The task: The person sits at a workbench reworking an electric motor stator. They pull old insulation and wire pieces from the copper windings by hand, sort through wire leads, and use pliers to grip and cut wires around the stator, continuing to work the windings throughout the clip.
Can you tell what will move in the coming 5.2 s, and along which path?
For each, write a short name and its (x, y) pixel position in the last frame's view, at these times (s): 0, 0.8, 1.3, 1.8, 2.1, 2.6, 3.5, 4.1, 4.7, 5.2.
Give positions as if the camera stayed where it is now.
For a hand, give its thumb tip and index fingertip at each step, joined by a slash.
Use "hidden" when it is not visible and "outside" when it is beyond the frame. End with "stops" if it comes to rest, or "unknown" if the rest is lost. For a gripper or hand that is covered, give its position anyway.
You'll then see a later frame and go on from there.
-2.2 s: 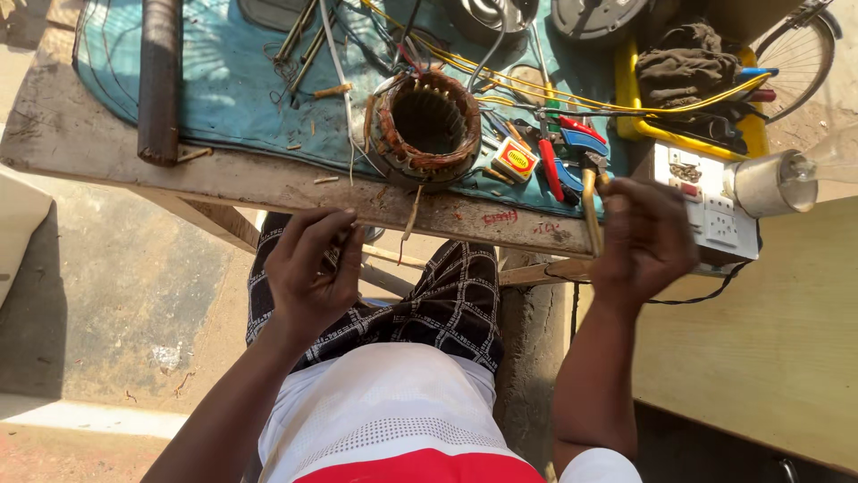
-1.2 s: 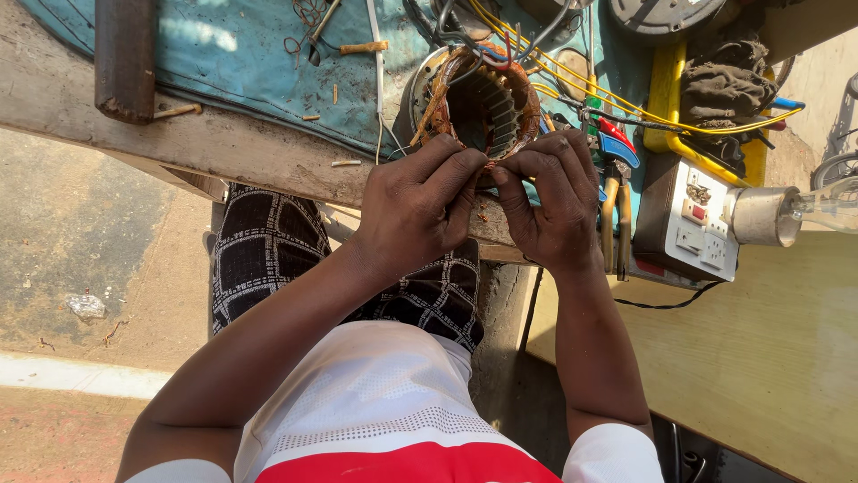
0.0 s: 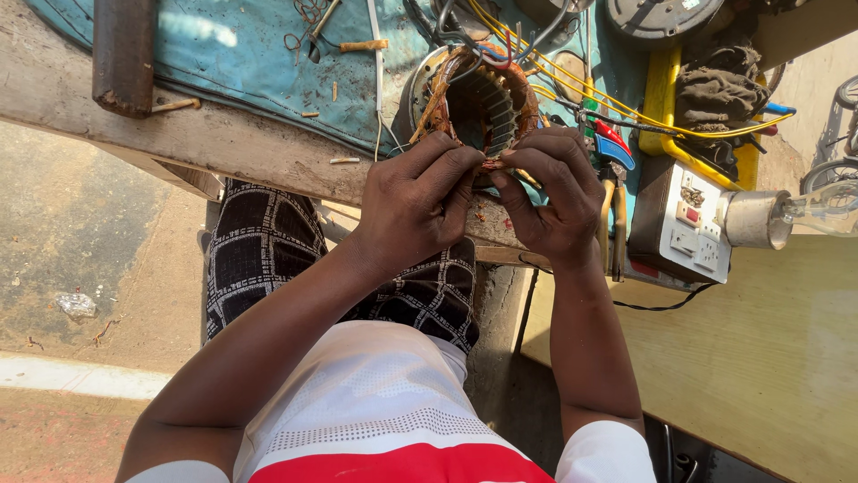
motor stator with copper windings: (473, 107) (472, 106) (472, 106) (472, 107) (471, 106) (465, 108) (437, 96) (446, 96) (464, 97) (476, 90)
small blue-handled blade tool: hidden hidden hidden hidden hidden hidden hidden (569, 84) (532, 166) (497, 128)
left hand: (472, 177)/(479, 158) (470, 174)/(478, 156) (470, 173)/(477, 154) (470, 172)/(478, 152) (469, 171)/(478, 151) (459, 161)/(466, 148) (429, 137)/(433, 130) (439, 142)/(443, 131) (464, 145)/(467, 133) (476, 144)/(481, 130)
right hand: (496, 167)/(512, 157) (488, 159)/(500, 157) (504, 164)/(521, 159) (504, 156)/(519, 156) (493, 166)/(504, 146) (628, 155)/(612, 129) (502, 96)/(506, 81) (588, 77)/(574, 66) (565, 141)/(550, 141) (504, 144)/(503, 118)

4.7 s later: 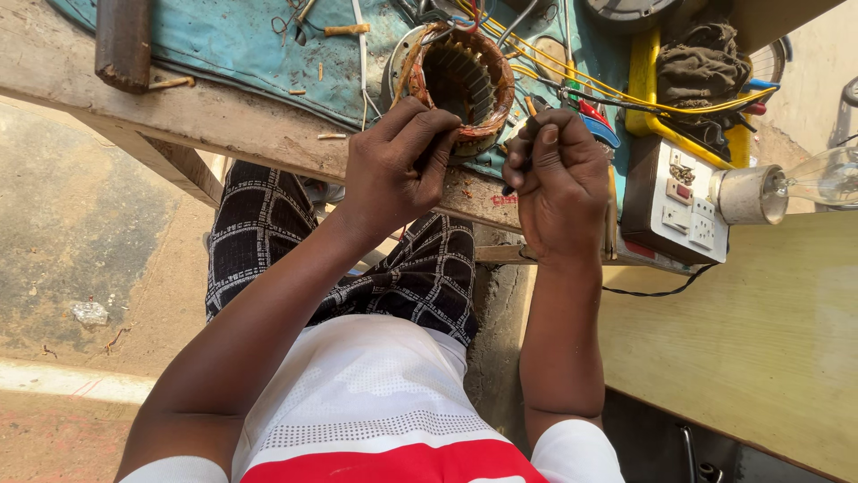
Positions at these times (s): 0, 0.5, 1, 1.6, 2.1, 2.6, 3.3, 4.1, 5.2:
small blue-handled blade tool: (523, 154) (484, 119) (488, 120) (480, 160) (484, 176) (484, 178) (527, 181) hidden hidden
right hand: (552, 125)/(538, 127) (493, 132)/(491, 107) (488, 120)/(492, 116) (489, 158)/(498, 131) (497, 145)/(499, 128) (502, 144)/(504, 126) (539, 152)/(547, 142) (477, 137)/(482, 118) (487, 157)/(502, 137)

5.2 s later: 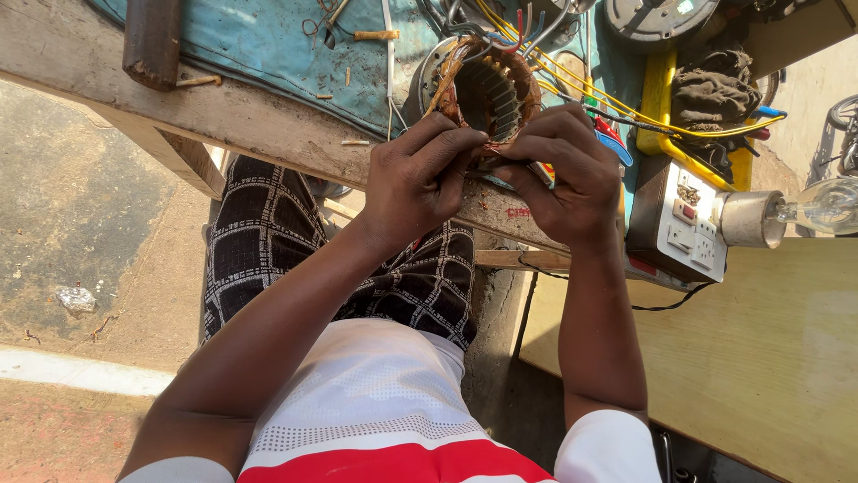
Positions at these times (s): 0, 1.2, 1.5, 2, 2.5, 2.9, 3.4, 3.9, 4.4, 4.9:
small blue-handled blade tool: hidden (517, 150) (537, 150) (486, 166) (515, 203) (567, 207) (559, 169) (550, 126) stops
left hand: (469, 153)/(481, 134) (473, 152)/(483, 131) (474, 151)/(484, 133) (476, 151)/(484, 131) (468, 152)/(482, 132) (466, 152)/(474, 128) (258, 236)/(251, 219) (151, 290)/(141, 283) (126, 206)/(98, 194) (180, 241)/(171, 230)
right hand: (500, 167)/(517, 148) (506, 159)/(522, 147) (529, 148)/(542, 145) (490, 178)/(508, 156) (529, 180)/(538, 163) (569, 175)/(580, 163) (560, 108)/(579, 87) (470, 261)/(480, 255) (641, 307)/(645, 307) (611, 148)/(630, 135)

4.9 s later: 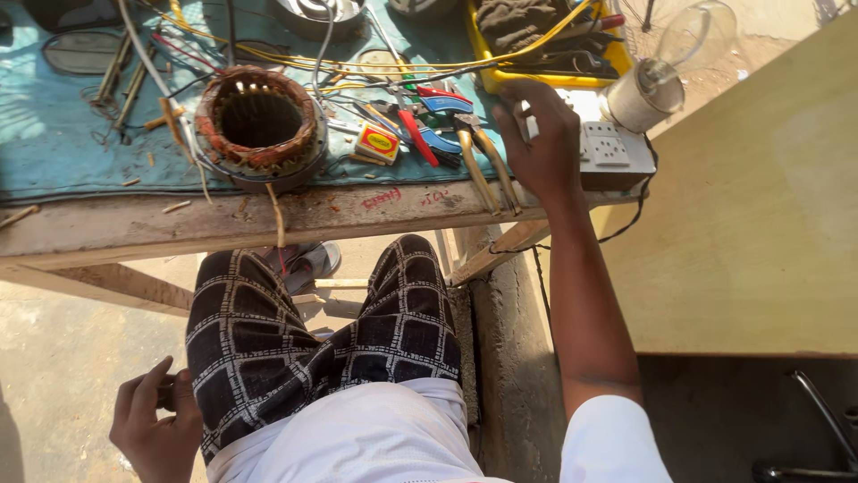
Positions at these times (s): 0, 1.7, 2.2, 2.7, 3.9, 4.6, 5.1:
yellow test lead with white plug and blue ends: (416, 68) outside hidden hidden (503, 342) (560, 321) (515, 306)
left hand: (182, 371)/(170, 364) (274, 136)/(245, 95) (318, 163)/(299, 132) (492, 38)/(548, 51) (427, 257)/(431, 234) (307, 316)/(325, 300) (330, 328)/(343, 315)
right hand: (504, 113)/(512, 93) outside unknown

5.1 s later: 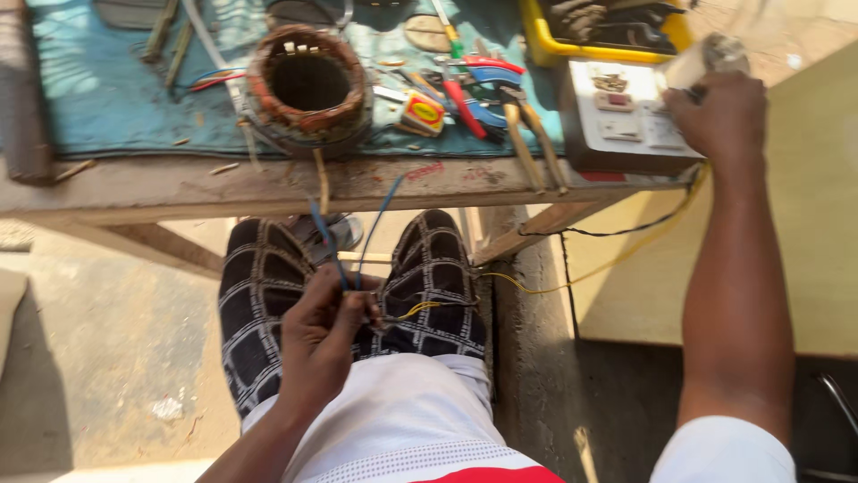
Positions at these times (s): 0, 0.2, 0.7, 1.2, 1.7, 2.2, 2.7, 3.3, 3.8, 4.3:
yellow test lead with white plug and blue ends: (556, 287) (535, 287) (579, 270) (579, 280) (572, 277) (571, 274) (571, 276) (575, 274) stops
left hand: (360, 298)/(373, 286) (382, 305)/(392, 291) (402, 302)/(399, 279) (293, 256)/(292, 255) (297, 247)/(297, 242) (306, 236)/(303, 230) (305, 236)/(305, 232) (305, 236)/(305, 232) (303, 283)/(305, 279) (370, 286)/(391, 278)
right hand: (659, 94)/(694, 98) (677, 147)/(692, 134) (421, 265)/(419, 249) (464, 225)/(458, 175) (457, 230)/(452, 180) (458, 233)/(453, 181) (458, 232)/(453, 182) (459, 231)/(456, 179) (501, 227)/(503, 172) (389, 312)/(382, 283)

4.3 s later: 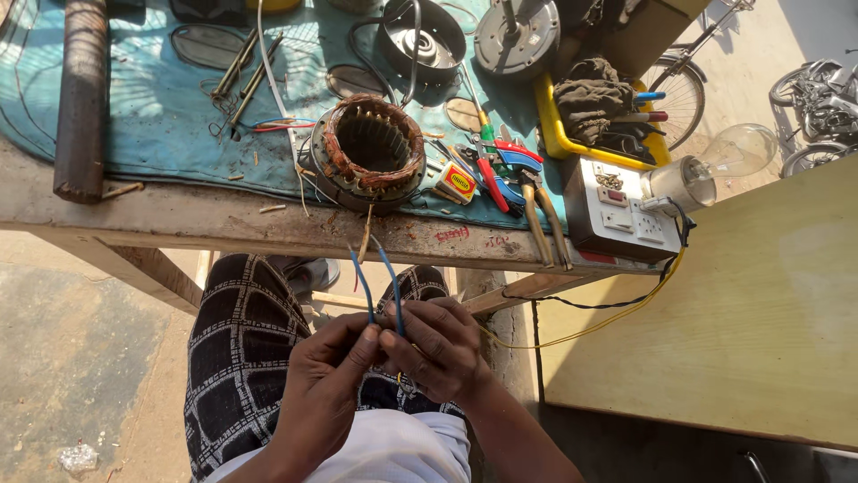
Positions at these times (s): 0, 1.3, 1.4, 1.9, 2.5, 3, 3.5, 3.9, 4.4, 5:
yellow test lead with white plug and blue ends: (570, 337) (545, 318) (549, 312) (492, 331) (526, 415) (626, 410) (686, 307) (664, 306) (646, 294) (659, 274)
left hand: (369, 335)/(389, 328) (405, 349)/(417, 343) (419, 348)/(430, 343) (436, 312)/(453, 317) (324, 353)/(360, 368) (453, 299)/(471, 318) (440, 348)/(445, 362) (344, 347)/(363, 359) (324, 354)/(347, 362) (297, 365)/(314, 354)
right hand: (387, 363)/(387, 333) (674, 195)/(675, 201) (690, 201)/(690, 209) (531, 365)/(515, 353) (622, 407)/(606, 394) (776, 369)/(780, 371) (727, 217)/(712, 214) (672, 235)/(670, 250) (658, 280)/(678, 269) (554, 229)/(563, 224)

